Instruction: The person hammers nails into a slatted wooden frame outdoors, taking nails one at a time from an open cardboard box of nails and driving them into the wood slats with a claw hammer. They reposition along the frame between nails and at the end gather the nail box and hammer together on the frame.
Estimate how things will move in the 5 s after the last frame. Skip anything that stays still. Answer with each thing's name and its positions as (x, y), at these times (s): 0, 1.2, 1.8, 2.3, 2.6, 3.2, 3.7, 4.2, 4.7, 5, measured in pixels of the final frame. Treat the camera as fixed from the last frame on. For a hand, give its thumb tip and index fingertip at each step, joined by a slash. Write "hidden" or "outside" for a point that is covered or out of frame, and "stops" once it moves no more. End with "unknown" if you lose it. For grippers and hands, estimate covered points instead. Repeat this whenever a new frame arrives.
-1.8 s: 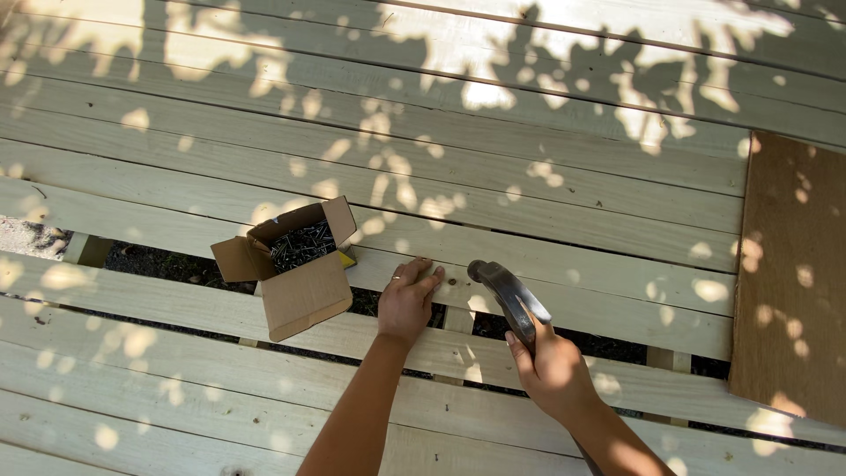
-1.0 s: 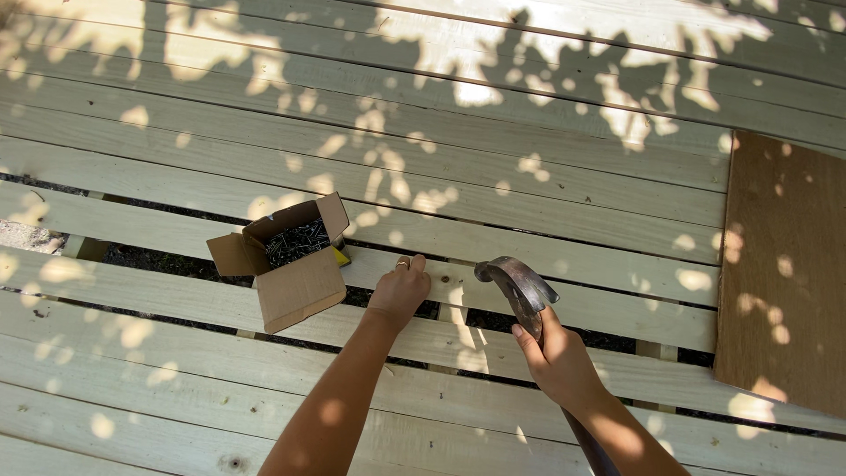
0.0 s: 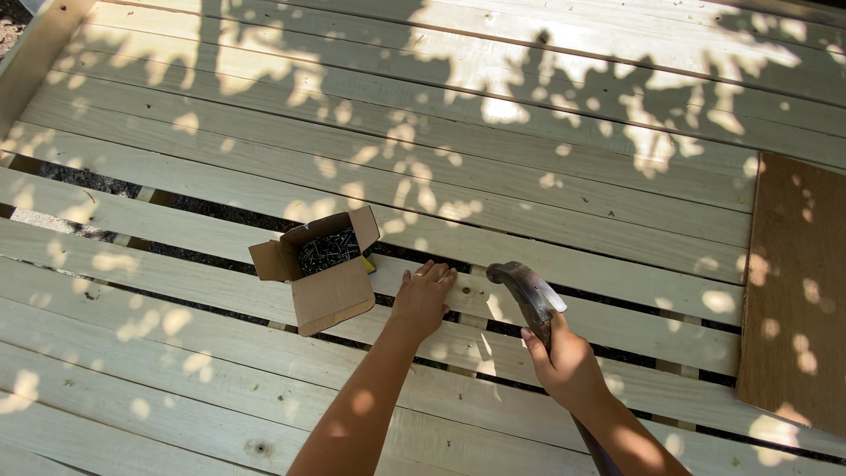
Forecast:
claw hammer: (558, 360) (497, 312) (546, 321) (536, 324) (546, 341) (550, 356) stops
small metal nail: hidden hidden (503, 276) (492, 275) (461, 246) (464, 257) (465, 260) (469, 264) stops
left hand: (446, 306)/(455, 272) (347, 238)/(341, 234) (504, 285)/(502, 281) (488, 281)/(487, 272) (463, 251)/(463, 243) (466, 261)/(465, 259) (467, 264)/(465, 260) stops
right hand: (524, 332)/(536, 321) (461, 265)/(467, 278) (511, 268)/(518, 272) (502, 271)/(510, 278) (511, 291)/(519, 296) (516, 306)/(525, 312) (515, 309)/(524, 317) stops

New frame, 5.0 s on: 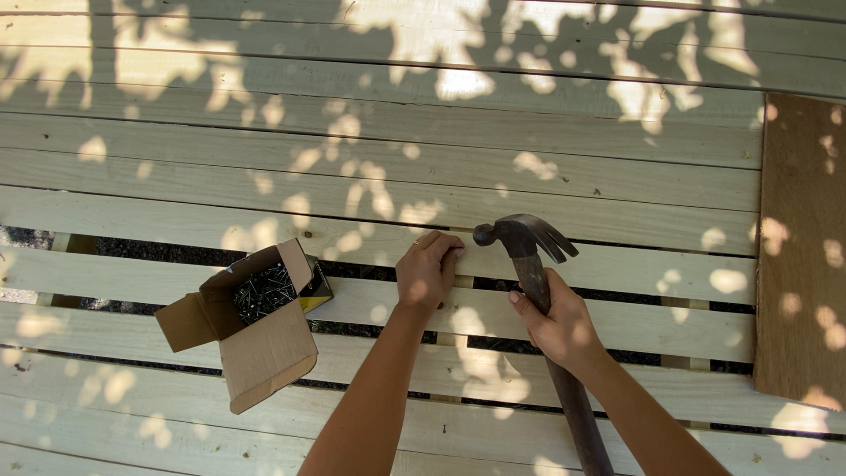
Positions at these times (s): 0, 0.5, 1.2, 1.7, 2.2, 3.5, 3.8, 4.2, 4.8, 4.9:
claw hammer: (551, 338) (558, 335) (552, 343) (561, 331) (572, 322) (563, 320) (551, 316) (586, 323) (541, 294) (525, 289)
pale wooden slat: (467, 258) (467, 258) (467, 258) (467, 258) (467, 258) (467, 258) (458, 237) (467, 243) (443, 253) (443, 253)
left hand: (459, 246)/(458, 245) (470, 251)/(464, 251) (462, 249)/(462, 246) (468, 249)/(462, 248) (443, 247)/(447, 241) (448, 240)/(452, 237) (441, 232)/(440, 208) (437, 230)/(435, 218) (366, 239)/(374, 221) (314, 230)/(322, 212)
right hand: (510, 293)/(522, 296) (514, 296)/(527, 279) (508, 305)/(525, 295) (516, 295)/(534, 282) (534, 288)/(546, 274) (518, 279)/(534, 275) (507, 276)/(523, 272) (546, 274)/(555, 284) (497, 251)/(504, 259) (481, 249)/(488, 257)

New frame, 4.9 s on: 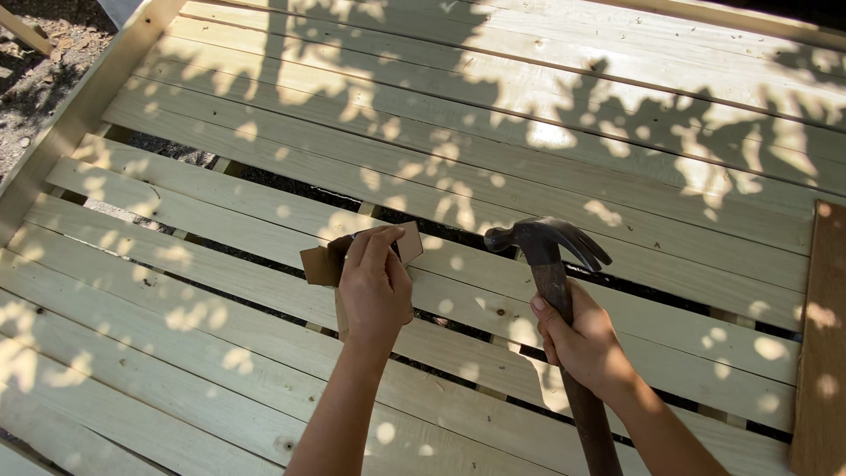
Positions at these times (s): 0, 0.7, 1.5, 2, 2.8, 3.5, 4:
claw hammer: (571, 346) (550, 338) (591, 340) (606, 364) (598, 378) stops
small metal nail: hidden hidden (499, 214) (530, 240) (523, 265) stops
left hand: (390, 251)/(402, 237) (373, 247)/(378, 247) (492, 215)/(504, 211) (527, 242)/(527, 236) (521, 266)/(515, 266) stops
right hand: (535, 300)/(540, 309) (516, 291)/(518, 302) (560, 280)/(567, 293) (580, 303)/(585, 319) (573, 320)/(575, 332) (566, 319)/(574, 326) (564, 316)/(571, 321)

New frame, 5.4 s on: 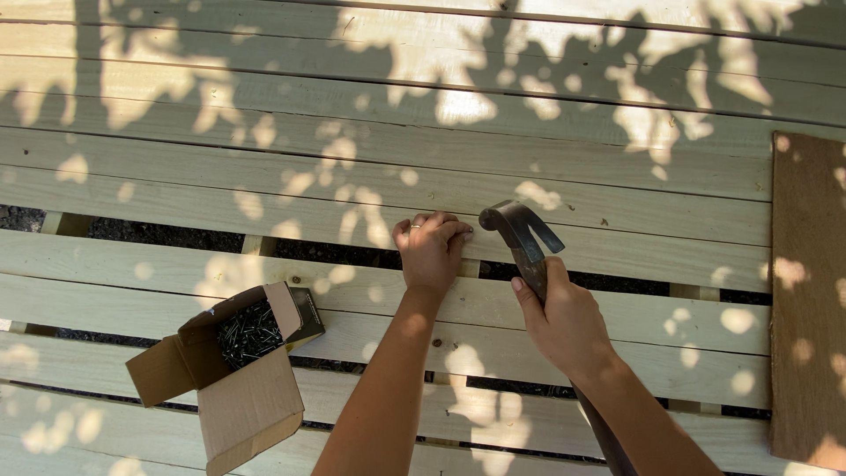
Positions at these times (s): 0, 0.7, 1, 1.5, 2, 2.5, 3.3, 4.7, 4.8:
claw hammer: (562, 333) (546, 334) (556, 327) (547, 331) (549, 332) (553, 331) (552, 325) (467, 314) (470, 313)
pale wooden slat: (472, 238) (472, 238) (472, 238) (472, 238) (472, 238) (464, 233) (461, 235) (274, 249) (274, 249)
left hand: (466, 235)/(466, 234) (455, 235)/(456, 217) (455, 235)/(457, 217) (456, 234)/(456, 216) (441, 232)/(452, 212) (423, 249)/(433, 205) (428, 235)/(434, 207) (340, 228)/(346, 229) (340, 225)/(345, 227)
right hand: (517, 282)/(533, 285) (502, 276)/(521, 278) (509, 274)/(523, 272) (502, 277)/(518, 278) (510, 275)/(522, 282) (515, 280)/(525, 293) (504, 274)/(520, 283) (421, 280)/(421, 259) (424, 282)/(424, 261)

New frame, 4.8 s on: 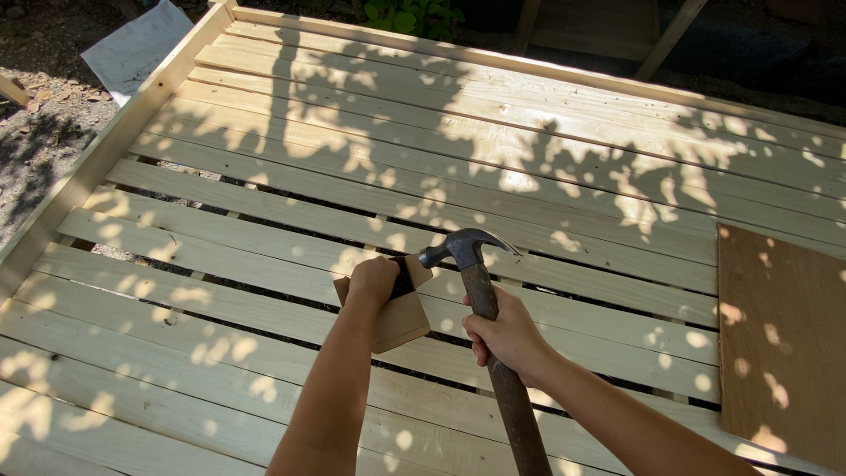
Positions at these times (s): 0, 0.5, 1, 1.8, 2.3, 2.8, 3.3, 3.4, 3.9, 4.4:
claw hammer: (498, 353) (499, 337) (485, 309) (465, 313) (472, 316) (464, 326) (471, 316) (462, 300) (454, 269) (502, 279)
open cardboard box of nails: (390, 300) (390, 300) (390, 300) (390, 300) (368, 297) (350, 254) (345, 223) (345, 228) (398, 241) (398, 241)
small metal nail: hidden hidden hidden (423, 268) (435, 272) (426, 282) (438, 270) (432, 258) (436, 227) (493, 231)
left hand: (387, 275)/(390, 278) (405, 270)/(405, 255) (393, 258)/(389, 254) (425, 263)/(423, 275) (391, 308)/(382, 300) (361, 270)/(366, 269) (358, 237)/(353, 216) (377, 235)/(371, 222) (426, 227)/(431, 223) (489, 229)/(490, 231)
right hand: (465, 322)/(465, 307) (464, 293)/(474, 282) (451, 261)/(464, 248) (427, 269)/(437, 254) (438, 270)/(451, 259) (433, 281)/(445, 268) (446, 268)/(459, 257) (440, 254)/(455, 243) (445, 227)/(460, 217) (495, 230)/(511, 223)

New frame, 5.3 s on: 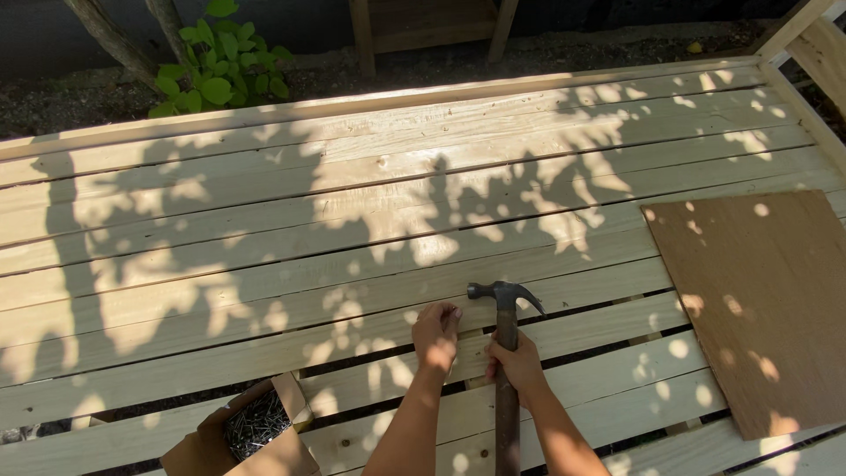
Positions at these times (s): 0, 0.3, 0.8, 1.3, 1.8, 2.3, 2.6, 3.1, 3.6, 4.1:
claw hammer: (508, 377) (524, 393) (489, 379) (489, 377) (490, 380) (490, 377) (490, 378) (511, 375) (496, 379) (500, 380)
small metal nail: (459, 309) (474, 330) (449, 311) (429, 307) (431, 309) (433, 307) (433, 306) (439, 311) stops
left hand: (458, 305)/(455, 305) (476, 328)/(470, 329) (450, 311)/(443, 311) (431, 306)/(425, 305) (431, 309)/(426, 309) (433, 307)/(427, 308) (434, 307)/(428, 308) (440, 313)/(436, 312) stops
right hand: (486, 346)/(492, 338) (504, 362)/(508, 359) (471, 346)/(476, 344) (466, 338)/(468, 343) (468, 341)/(471, 347) (467, 339)/(468, 344) (469, 338)/(470, 343) (479, 344)/(489, 347) (466, 348)/(479, 349) (471, 349)/(481, 357)

